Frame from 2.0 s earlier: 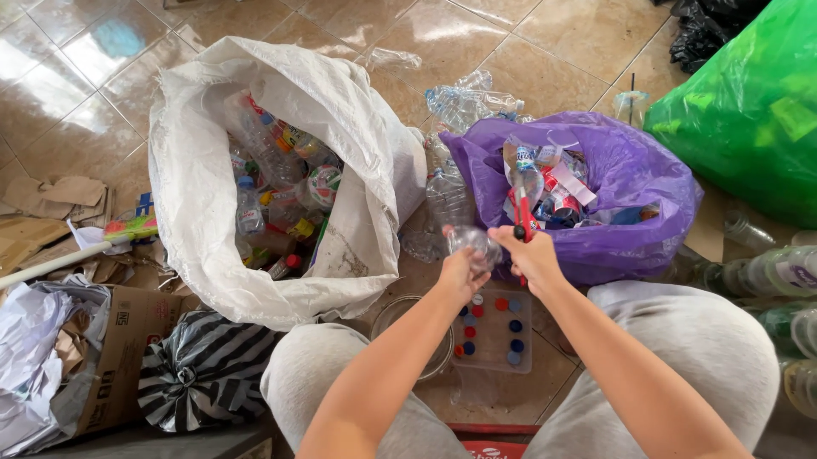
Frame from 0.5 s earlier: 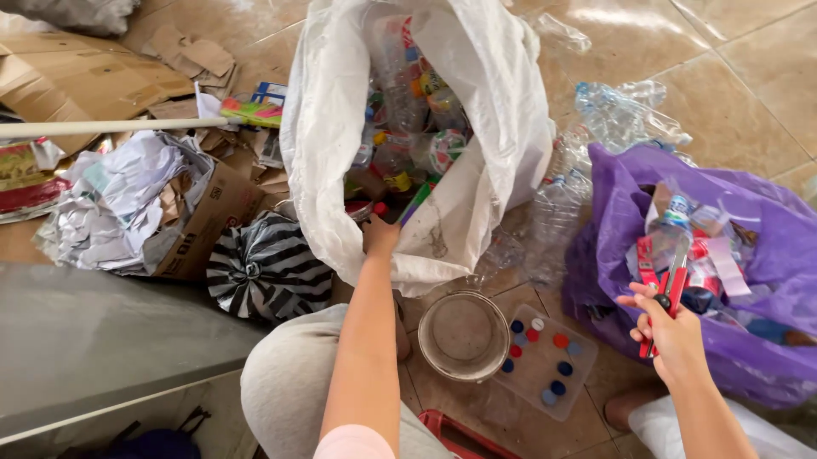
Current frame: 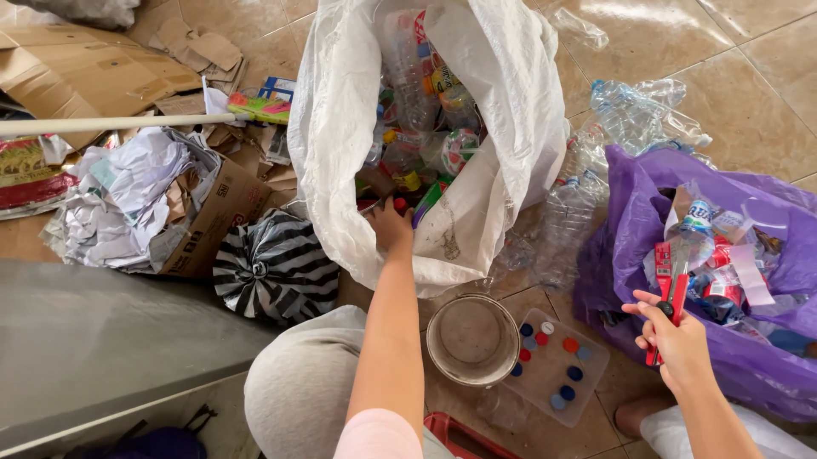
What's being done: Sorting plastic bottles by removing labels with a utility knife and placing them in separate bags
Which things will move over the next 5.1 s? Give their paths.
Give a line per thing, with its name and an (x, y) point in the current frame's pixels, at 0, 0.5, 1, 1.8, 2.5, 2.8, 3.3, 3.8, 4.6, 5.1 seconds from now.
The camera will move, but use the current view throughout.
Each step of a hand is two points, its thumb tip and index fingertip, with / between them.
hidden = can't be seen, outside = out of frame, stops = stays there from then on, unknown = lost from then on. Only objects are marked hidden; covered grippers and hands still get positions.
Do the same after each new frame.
red utility knife: (670, 300) (680, 298) (679, 273) (729, 299) (780, 327) (771, 335) (774, 334) (791, 340) (756, 333) (761, 344)
clear Coca-Cola bottle with red label: (380, 207) (398, 202) (794, 398) (751, 330) (709, 311) (716, 334) (715, 350) (709, 346) (703, 338) (702, 349)
red bottle cap: (400, 204) (441, 180) (499, 146) (551, 209) (597, 227) (607, 259) hidden hidden hidden (589, 264)
left hand: (409, 211)/(391, 198) (389, 178)/(385, 172) (506, 155)/(497, 137) (557, 225)/(566, 197) (600, 237)/(607, 213) (613, 266)/(614, 251) (584, 256)/(617, 247) (582, 256)/(597, 257) (589, 228)/(590, 217) (592, 261)/(600, 255)
right hand: (646, 306)/(638, 295) (654, 303)/(646, 290) (640, 291)/(637, 274) (713, 278)/(688, 281) (741, 316)/(739, 308) (771, 325)/(733, 320) (758, 319)/(729, 326) (761, 323)/(748, 309) (753, 326)/(716, 317) (746, 328)/(727, 337)

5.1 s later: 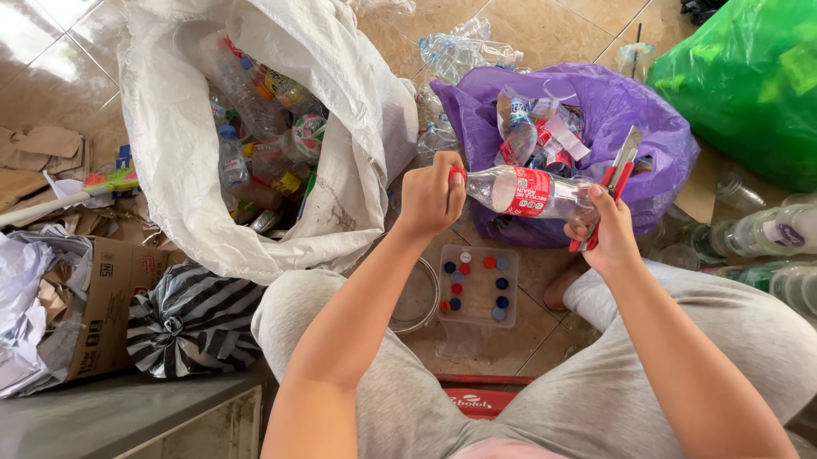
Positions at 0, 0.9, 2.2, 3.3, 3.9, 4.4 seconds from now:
red utility knife: (610, 186) (617, 189) (572, 191) (544, 206) (537, 209) (560, 211)
clear Coca-Cola bottle with red label: (530, 194) (523, 196) (458, 221) (481, 288) (487, 299) (495, 308)
left hand: (456, 174)/(461, 167) (451, 167)/(450, 171) (516, 225)/(513, 191) (527, 271)/(511, 253) (536, 284)/(514, 271) (514, 256)/(546, 284)
right hand: (594, 179)/(589, 193) (582, 191)/(592, 192) (539, 204)/(539, 208) (529, 223)/(529, 231) (525, 230)/(530, 239) (539, 235)/(542, 241)

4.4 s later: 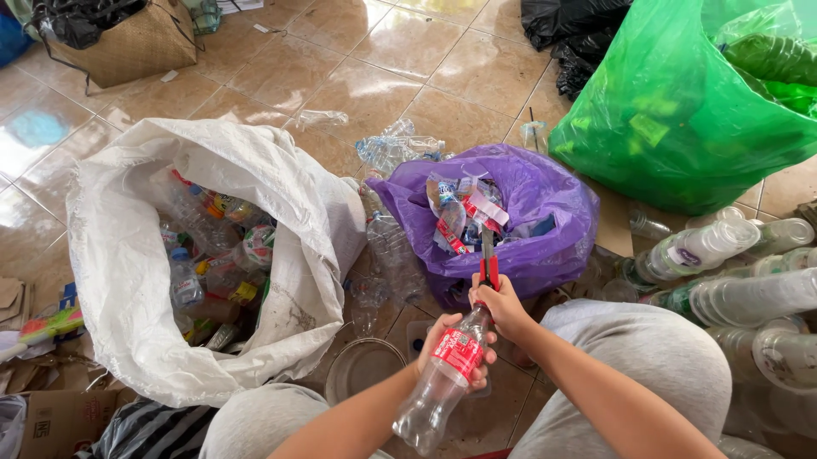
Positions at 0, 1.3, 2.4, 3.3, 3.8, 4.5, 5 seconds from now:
red utility knife: (489, 269) (486, 259) (500, 252) (491, 256) (490, 259) (496, 251) (519, 238)
clear Coca-Cola bottle with red label: (449, 370) (433, 353) (437, 342) (432, 351) (428, 347) (425, 343) (432, 352)
red bottle cap: hidden hidden (468, 271) (479, 285) (473, 283) (464, 274) (486, 250)
left hand: (457, 316)/(489, 338) (473, 324)/(460, 318) (459, 289)/(465, 310) (461, 297)/(468, 333) (454, 298)/(461, 325) (447, 290)/(455, 317) (449, 302)/(469, 321)
right hand: (477, 293)/(480, 299) (468, 278)/(474, 282) (477, 266)/(478, 261) (474, 273)/(469, 265) (471, 280)/(467, 275) (470, 278)/(470, 264) (492, 249)/(495, 238)

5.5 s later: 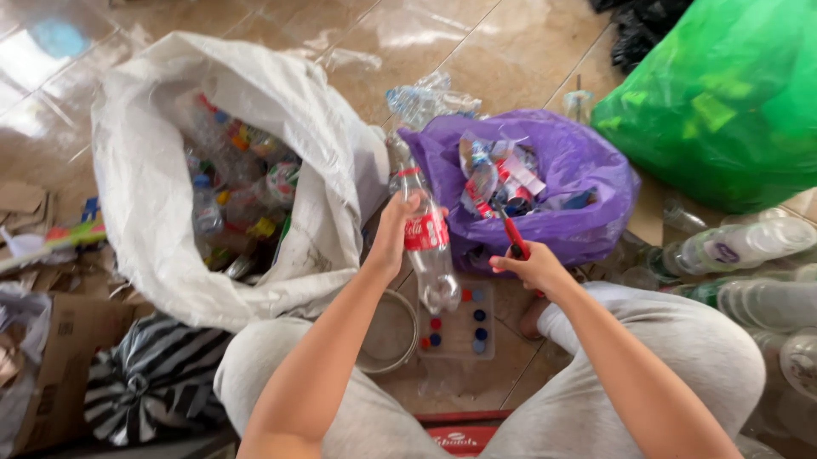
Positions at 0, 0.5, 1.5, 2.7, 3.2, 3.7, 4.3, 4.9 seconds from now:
red utility knife: (516, 241) (499, 238) (431, 228) (422, 230) (421, 231) (421, 233) (419, 237) (417, 241)
clear Coca-Cola bottle with red label: (426, 240) (411, 223) (379, 208) (378, 209) (378, 208) (374, 206) (368, 202) (363, 198)
left hand: (414, 195)/(423, 196) (390, 182)/(403, 169) (360, 160)/(373, 163) (359, 161)/(371, 170) (357, 156)/(373, 169) (351, 154)/(365, 164) (342, 150)/(354, 163) (336, 148)/(349, 160)
right hand: (492, 262)/(507, 262) (491, 251)/(495, 266) (437, 241)/(411, 194) (431, 249)/(403, 197) (430, 251)/(403, 197) (433, 251)/(403, 199) (430, 256)/(398, 203) (429, 258)/(396, 205)

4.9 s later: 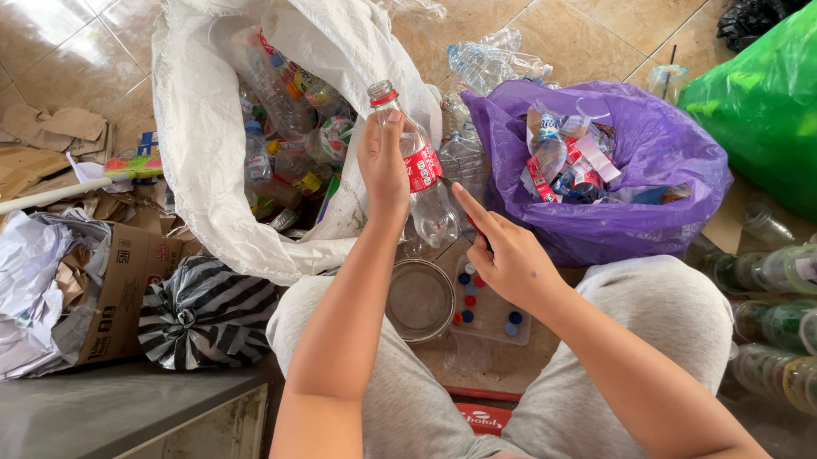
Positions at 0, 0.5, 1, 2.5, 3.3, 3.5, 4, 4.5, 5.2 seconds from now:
red utility knife: (472, 223) (471, 226) (486, 222) (472, 226) (467, 228) (467, 228) (467, 230) (468, 230) (506, 218)
clear Coca-Cola bottle with red label: (419, 170) (416, 167) (424, 178) (423, 177) (417, 172) (414, 171) (412, 169) (410, 168) (423, 185)
left hand: (396, 111)/(409, 126) (394, 109)/(406, 123) (409, 115)/(433, 128) (402, 117)/(429, 124) (390, 112)/(419, 118) (388, 110)/(417, 117) (383, 109)/(413, 115) (380, 108)/(411, 115) (422, 117)/(448, 136)
right hand: (482, 242)/(455, 181) (480, 245)/(453, 182) (491, 233)/(466, 178) (479, 241)/(449, 188) (478, 245)/(446, 193) (477, 246)/(445, 194) (477, 249)/(445, 195) (476, 250)/(444, 196) (513, 237)/(481, 185)

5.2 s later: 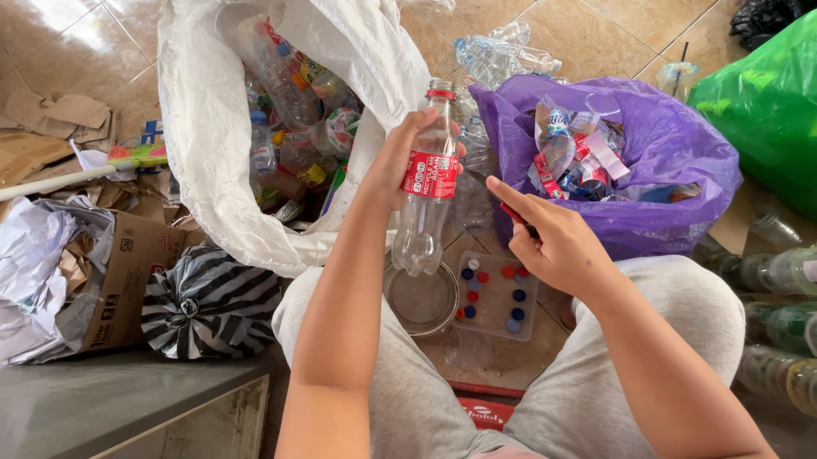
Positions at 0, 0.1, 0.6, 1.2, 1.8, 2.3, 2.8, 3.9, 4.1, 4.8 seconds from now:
red utility knife: (513, 213) (510, 215) (505, 219) (502, 221) (501, 221) (503, 222) (505, 219) (490, 214) (490, 216) (482, 219)
clear Coca-Cola bottle with red label: (429, 179) (430, 179) (433, 187) (436, 189) (429, 186) (431, 186) (435, 184) (439, 170) (438, 169) (424, 159)
left hand: (430, 108)/(455, 129) (436, 113)/(455, 135) (453, 127)/(455, 147) (457, 130)/(458, 150) (451, 127)/(456, 146) (450, 126)/(459, 148) (451, 123)/(462, 146) (416, 113)/(448, 118) (414, 113)/(446, 116) (395, 110)/(424, 104)
right hand: (520, 232)/(488, 179) (522, 228)/(484, 182) (520, 226)/(475, 190) (517, 225)/(471, 193) (515, 224)/(469, 192) (517, 225)/(471, 192) (517, 226)/(477, 184) (493, 221)/(471, 173) (494, 221)/(468, 175) (487, 232)/(466, 182)

